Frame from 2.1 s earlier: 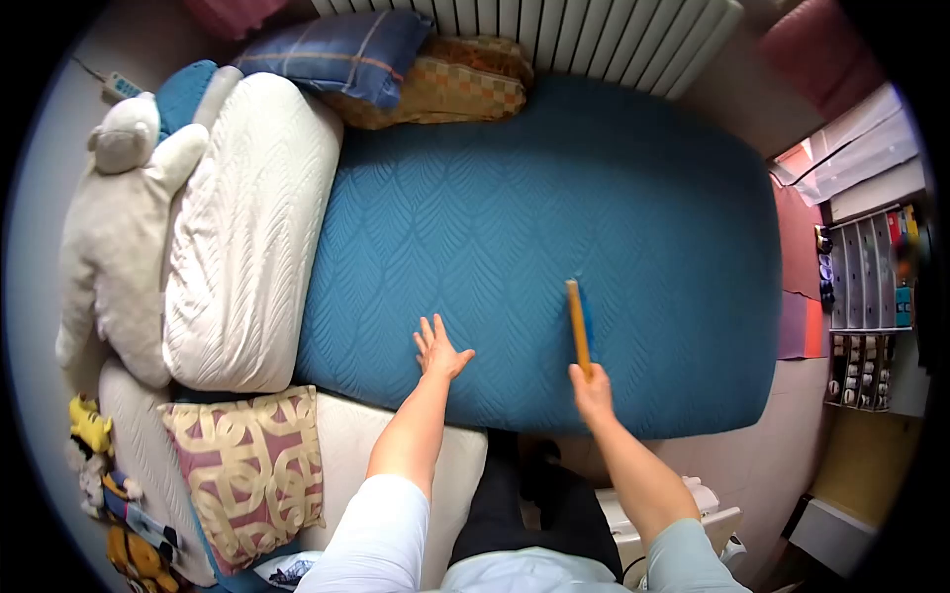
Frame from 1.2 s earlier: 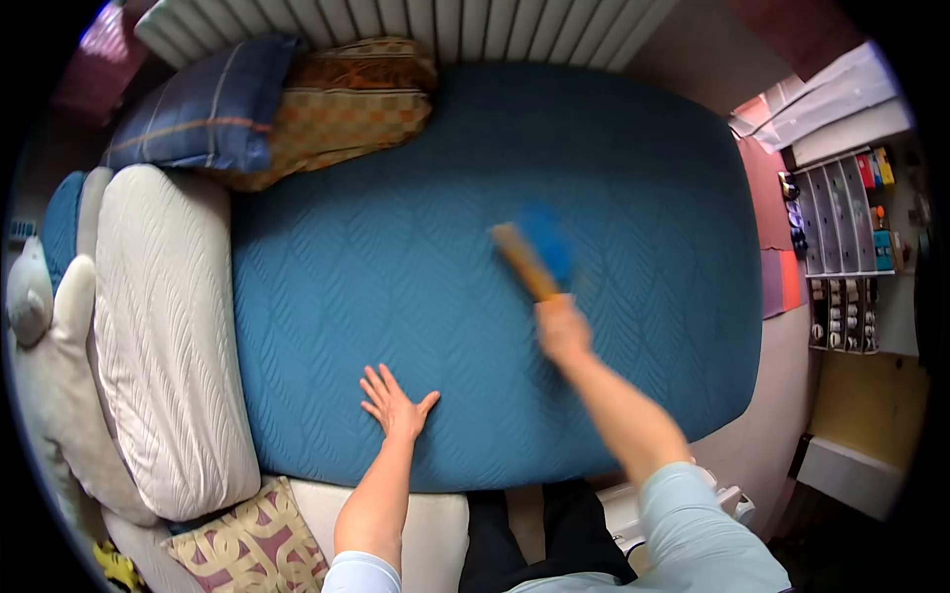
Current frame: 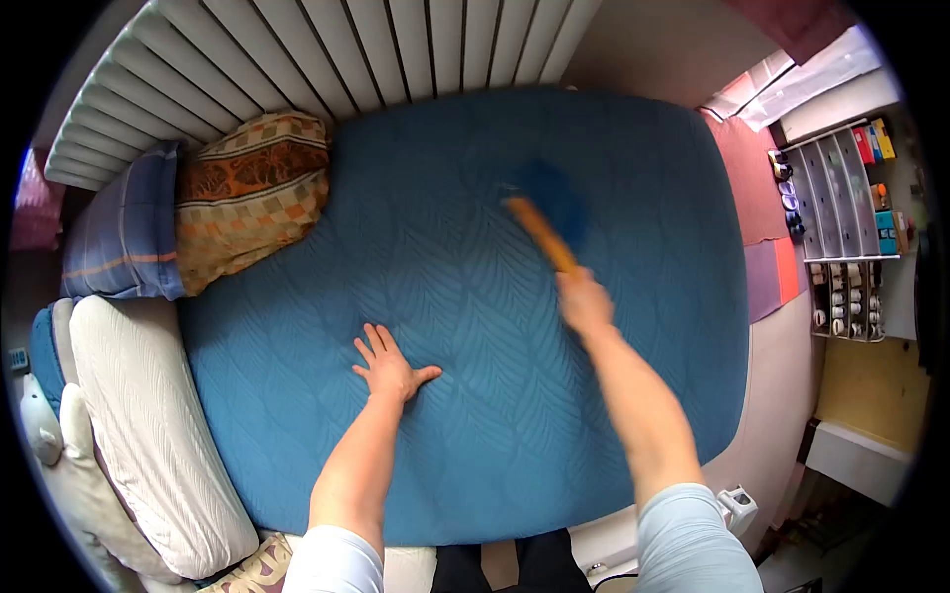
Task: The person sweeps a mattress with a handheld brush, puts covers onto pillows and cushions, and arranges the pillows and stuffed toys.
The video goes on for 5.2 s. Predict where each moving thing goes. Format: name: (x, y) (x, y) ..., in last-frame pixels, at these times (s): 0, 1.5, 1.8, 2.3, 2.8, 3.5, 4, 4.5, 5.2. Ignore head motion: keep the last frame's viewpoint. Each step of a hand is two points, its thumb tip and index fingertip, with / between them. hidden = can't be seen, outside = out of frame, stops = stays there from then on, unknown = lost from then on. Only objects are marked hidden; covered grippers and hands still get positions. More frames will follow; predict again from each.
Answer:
wooden hand brush with blue bristles: (545, 227) (524, 124) (697, 171) (495, 345) (738, 354) (502, 423) (757, 346) (733, 326) (758, 312)
left hand: (438, 373)/(376, 328) (441, 368)/(381, 322) (443, 368)/(384, 320) (433, 376)/(393, 341) (599, 438)/(600, 403) (523, 425)/(538, 423) (754, 380)/(742, 382) (732, 367)/(725, 367) (713, 317)/(703, 269)
right hand: (563, 277)/(577, 282) (553, 160)/(564, 164) (694, 206)/(698, 220) (539, 386)/(549, 380) (723, 383)/(718, 392) (549, 452)/(547, 445) (742, 391)/(745, 384) (736, 378)/(733, 374) (757, 350)/(751, 353)

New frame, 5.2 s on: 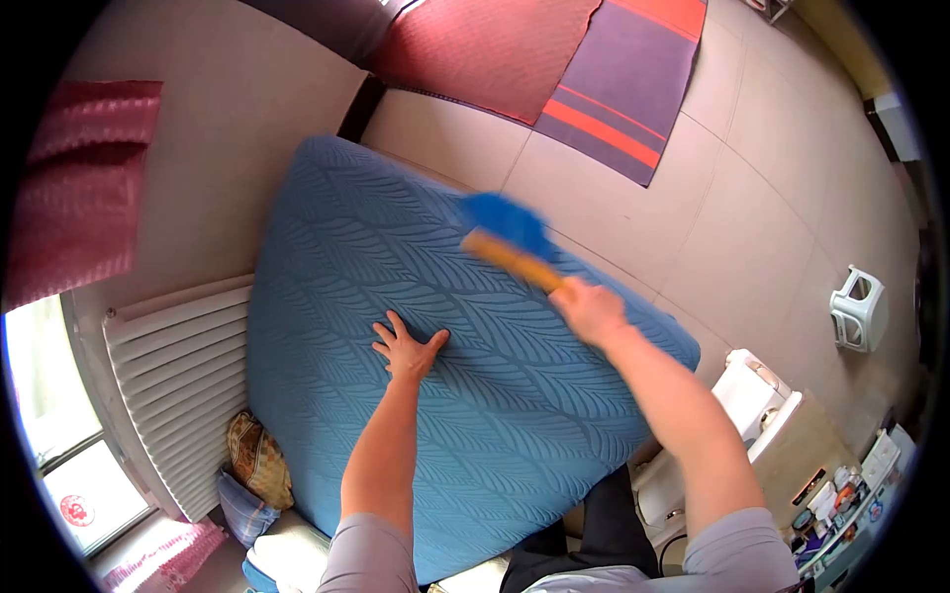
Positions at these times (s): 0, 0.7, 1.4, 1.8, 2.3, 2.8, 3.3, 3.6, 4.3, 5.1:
wooden hand brush with blue bristles: (511, 248) (419, 184) (305, 255) (389, 185) (487, 299) (484, 431) (602, 412) (452, 477) (452, 515) (480, 580)
left hand: (446, 335)/(387, 314) (452, 277)/(397, 245) (454, 283)/(425, 251) (451, 277)/(407, 248) (441, 360)/(406, 340) (456, 475)/(422, 461) (444, 534)/(414, 532) (467, 546)/(432, 539) (460, 555)/(427, 551) (443, 575)/(428, 570)
right hand: (551, 298)/(564, 295) (441, 232)/(463, 236) (342, 252)/(358, 241) (423, 223)/(443, 223) (512, 357)/(531, 358) (532, 468)/(548, 462) (603, 452)/(619, 445) (493, 504)/(497, 496) (485, 532)/(483, 524) (464, 574)/(467, 567)

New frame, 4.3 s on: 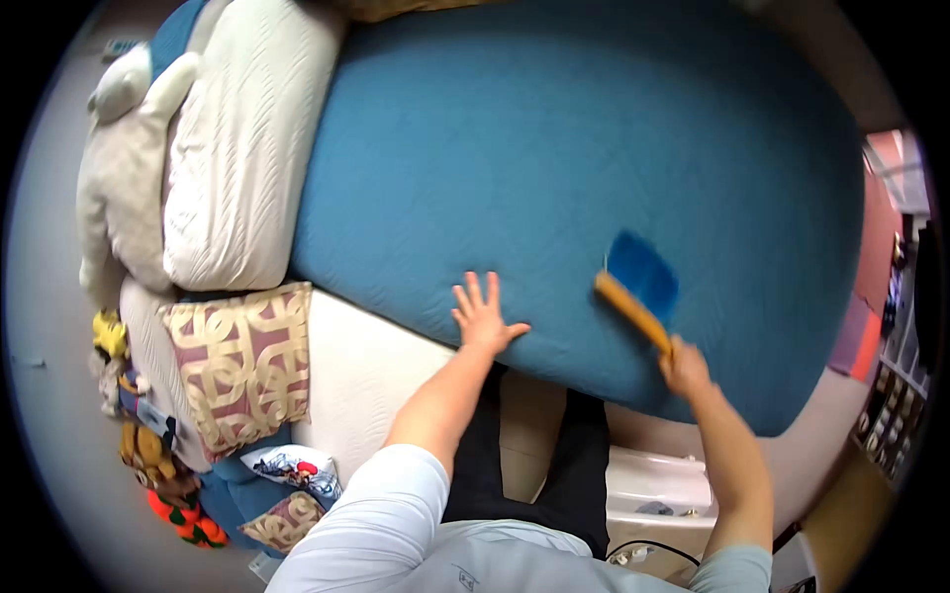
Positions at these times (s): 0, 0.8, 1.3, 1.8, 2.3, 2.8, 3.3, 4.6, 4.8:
wooden hand brush with blue bristles: (637, 298) (498, 386) (385, 219) (418, 237) (506, 394) (533, 330) (474, 244) (732, 238) (804, 241)
long cushion with white quilted cover: (249, 145) (249, 145) (249, 145) (249, 145) (249, 145) (249, 145) (222, 135) (395, 52) outside
left hand: (525, 329)/(488, 273) (382, 305)/(370, 275) (375, 301)/(369, 276) (377, 286)/(375, 255) (385, 303)/(385, 270) (295, 284)/(273, 265) (185, 217)/(157, 220) (191, 47)/(215, 6) outside
right hand: (663, 359)/(672, 351) (543, 367)/(549, 361) (428, 224)/(437, 218) (466, 255)/(476, 249) (551, 386)/(567, 377) (593, 369)/(609, 353) (504, 298)/(525, 289) (726, 305)/(736, 304) (778, 289)/(803, 286)

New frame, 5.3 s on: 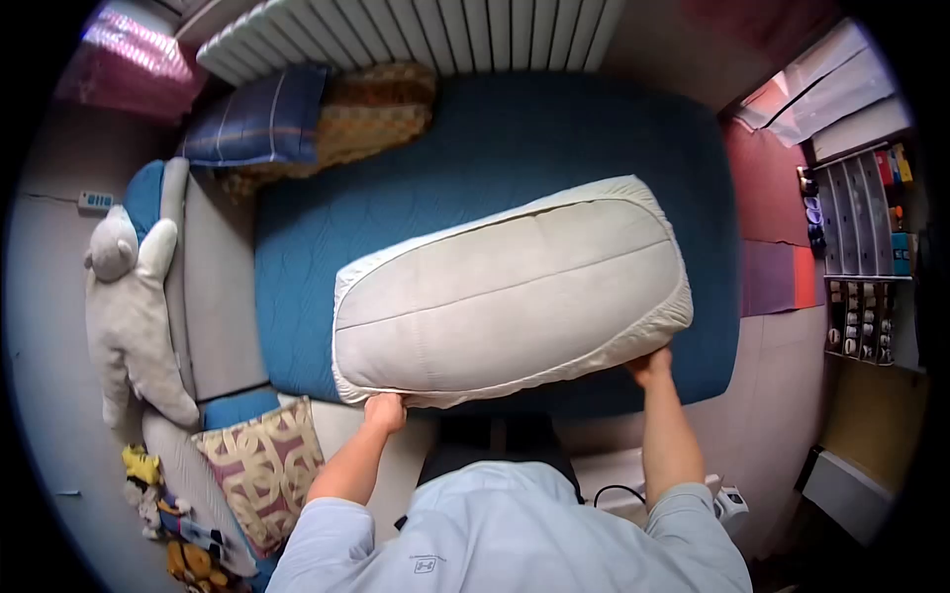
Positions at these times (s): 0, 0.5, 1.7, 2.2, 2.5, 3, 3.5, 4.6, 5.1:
long cushion with white quilted cover: (508, 296) (492, 319) (423, 324) (419, 314) (422, 307) (440, 304) (488, 309) (513, 306) (467, 307)
left hand: (404, 408)/(402, 398) (375, 358)/(348, 341) (325, 329)/(323, 324) (352, 356)/(349, 353) (341, 347)/(345, 349) (367, 385)/(361, 376) (383, 391)/(386, 383) (367, 342)/(348, 333) (295, 325)/(281, 336)
right hand: (668, 327)/(643, 321) (610, 306)/(619, 281) (357, 305)/(361, 292) (362, 266)/(359, 260) (366, 248)/(366, 244) (359, 253)/(364, 249) (356, 256)/(364, 247) (661, 332)/(675, 333) (632, 318)/(646, 323)

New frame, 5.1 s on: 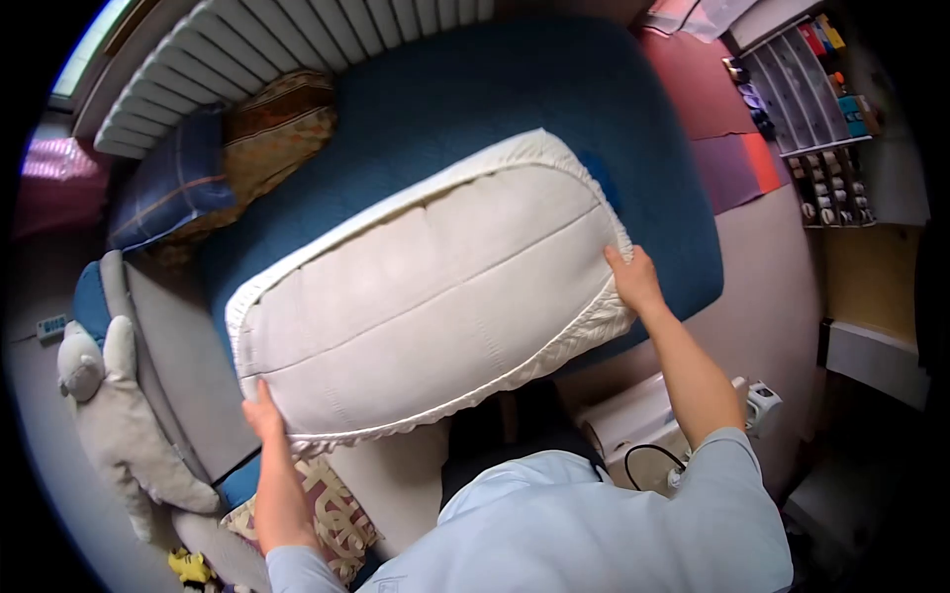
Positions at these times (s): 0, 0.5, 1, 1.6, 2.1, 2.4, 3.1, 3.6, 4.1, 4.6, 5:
long cushion with white quilted cover: (430, 294) (432, 312) (414, 281) (424, 291) stops
left hand: (267, 375)/(258, 390) (452, 415)/(414, 375) (400, 282)/(369, 254) (417, 331)/(387, 292) (420, 295)/(377, 256) (418, 282)/(377, 247) unknown
right hand: (608, 247)/(623, 248) (520, 380)/(504, 338) (440, 265)/(441, 215) (477, 331)/(470, 280) (472, 257)/(468, 218) (466, 247)/(462, 211) (465, 180)/(468, 179) (565, 169)/(567, 172) (740, 316)/(747, 311) (501, 194)/(501, 188) (508, 187)/(508, 192)

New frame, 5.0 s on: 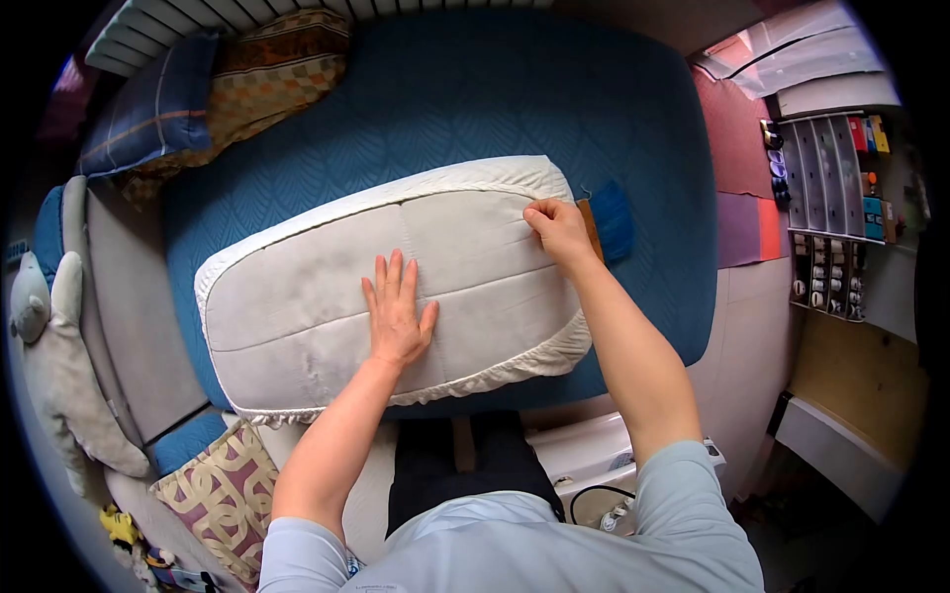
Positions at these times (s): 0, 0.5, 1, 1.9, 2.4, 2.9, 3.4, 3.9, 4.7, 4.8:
long cushion with white quilted cover: (393, 289) (393, 289) (393, 289) (379, 289) (377, 370) (410, 377) (415, 395) (429, 405) (442, 436) (443, 421)
left hand: (431, 306)/(411, 262) (499, 320)/(501, 308) (518, 396)/(523, 378) (314, 384)/(308, 361) (221, 415)/(233, 389) (268, 383)/(247, 361) (225, 397)/(229, 399) (229, 442)/(229, 433) (228, 467)/(223, 455) (218, 450)/(213, 441)
right hand: (526, 211)/(524, 217) (588, 326)/(586, 333) (641, 430)/(651, 409) (521, 355)/(510, 320) (559, 422)/(561, 385) (538, 355)/(540, 320) (599, 344)/(609, 347) (640, 366)/(639, 360) (662, 379)/(664, 368) (691, 350)/(688, 343)

